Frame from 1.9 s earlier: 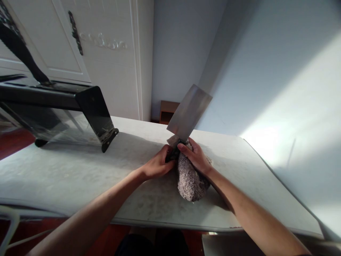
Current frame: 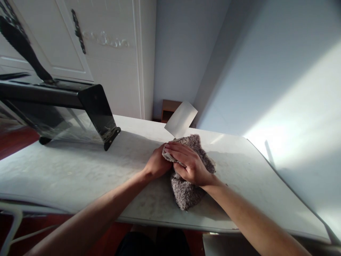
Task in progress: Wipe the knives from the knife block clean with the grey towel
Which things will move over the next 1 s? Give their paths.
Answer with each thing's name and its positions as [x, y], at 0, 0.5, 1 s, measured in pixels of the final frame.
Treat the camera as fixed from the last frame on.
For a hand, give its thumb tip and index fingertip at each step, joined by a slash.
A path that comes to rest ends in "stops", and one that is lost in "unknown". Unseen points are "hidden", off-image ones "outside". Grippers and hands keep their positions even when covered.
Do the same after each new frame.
grey towel: [189, 181] [195, 177] [194, 168]
left hand: [176, 155]/[178, 148] [172, 156]/[172, 153] [174, 149]/[168, 151]
right hand: [176, 162]/[163, 150] [186, 152]/[176, 142] [190, 143]/[189, 141]

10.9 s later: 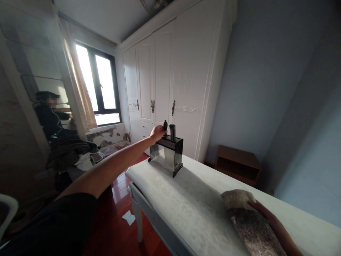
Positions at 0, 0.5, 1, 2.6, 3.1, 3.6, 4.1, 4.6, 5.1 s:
honing steel with black handle: [165, 130] [165, 129] [164, 122] [220, 150] [230, 190] [236, 200] [248, 197] [251, 191] [246, 188]
grey towel: [251, 224] [250, 222] hidden [259, 234] [260, 233] [260, 232] [254, 238] [253, 243] [265, 239]
left hand: [168, 133]/[166, 130] [168, 131]/[165, 129] [167, 115]/[163, 113] [215, 139]/[205, 137] [218, 188]/[210, 185] [226, 205]/[217, 204] [235, 207]/[233, 209] [237, 201]/[237, 205] [235, 199]/[227, 204]

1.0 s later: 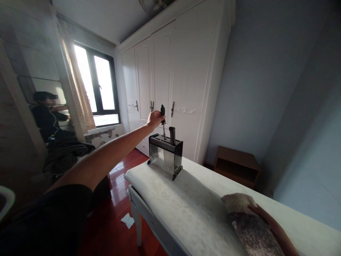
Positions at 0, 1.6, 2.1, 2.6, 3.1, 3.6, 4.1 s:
honing steel with black handle: [164, 124] [231, 160] [241, 197] [243, 204] [252, 200] [252, 192] [247, 190]
grey towel: hidden [261, 240] [261, 239] [262, 237] [256, 244] [255, 250] [267, 245]
left hand: [167, 118]/[163, 116] [216, 143]/[206, 141] [219, 193]/[211, 189] [227, 210]/[218, 208] [236, 212]/[234, 213] [238, 205]/[238, 210] [236, 204]/[228, 209]

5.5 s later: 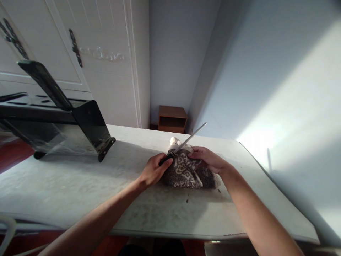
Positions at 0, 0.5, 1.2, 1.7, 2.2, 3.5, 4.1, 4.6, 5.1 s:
honing steel with black handle: [181, 146] [177, 141] [188, 150] [193, 153] [189, 148] [173, 152] [172, 152] [174, 150] [172, 147]
grey towel: [188, 169] [183, 160] [182, 164] [180, 163] [182, 159] [197, 152] [198, 150] [197, 149] [195, 150]
left hand: [173, 159]/[168, 165] [170, 156]/[167, 163] [171, 165]/[169, 168] [165, 165]/[169, 160] [168, 163]/[168, 159] [162, 157]/[159, 164] [161, 156]/[159, 164] [164, 158]/[158, 162] [158, 153]/[155, 151]
right hand: [188, 156]/[187, 155] [193, 149]/[184, 147] [180, 160]/[180, 155] [181, 158]/[180, 152] [186, 149]/[185, 149] [208, 136]/[203, 137] [205, 138]/[202, 139] [200, 140]/[203, 144] [197, 142]/[201, 144]

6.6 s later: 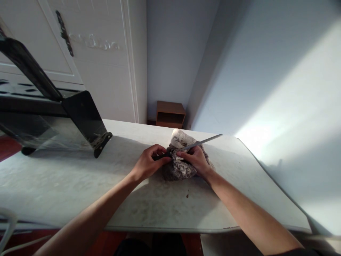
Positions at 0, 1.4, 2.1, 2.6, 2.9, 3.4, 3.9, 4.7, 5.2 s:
honing steel with black handle: [188, 148] [185, 148] [185, 147] [184, 148] [186, 149] [187, 149] [184, 148] [177, 146] [176, 147]
grey towel: [182, 158] [180, 160] [179, 160] [178, 161] [178, 162] [179, 163] [181, 159] [200, 147] [204, 146]
left hand: [172, 158]/[167, 154] [168, 160]/[165, 158] [165, 156]/[164, 159] [162, 155]/[162, 161] [161, 155]/[163, 159] [164, 158]/[166, 156] [163, 157]/[163, 155] [164, 155]/[161, 152] [160, 155]/[159, 152]
right hand: [178, 154]/[179, 149] [179, 153]/[178, 148] [179, 150]/[177, 148] [178, 152]/[176, 148] [178, 155]/[177, 150] [178, 153]/[179, 150] [183, 146]/[183, 146] [209, 131]/[203, 132] [214, 129]/[207, 130]

